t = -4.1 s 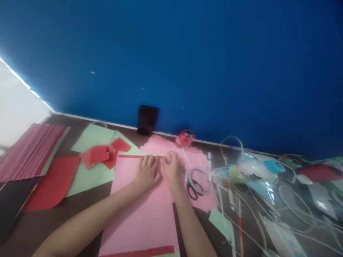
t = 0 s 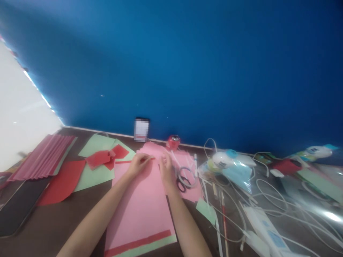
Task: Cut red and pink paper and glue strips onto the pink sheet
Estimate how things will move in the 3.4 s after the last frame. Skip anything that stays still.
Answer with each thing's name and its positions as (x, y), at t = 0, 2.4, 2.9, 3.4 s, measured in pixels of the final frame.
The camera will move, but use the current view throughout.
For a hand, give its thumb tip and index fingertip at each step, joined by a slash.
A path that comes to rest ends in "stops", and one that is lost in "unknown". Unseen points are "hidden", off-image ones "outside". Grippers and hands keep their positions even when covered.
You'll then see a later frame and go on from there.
left hand: (150, 159)/(151, 159) (126, 163)/(130, 161) (168, 178)/(169, 176) (170, 170)/(173, 166)
right hand: (161, 158)/(160, 154) (176, 170)/(174, 166) (178, 172)/(177, 167) (189, 164)/(184, 160)

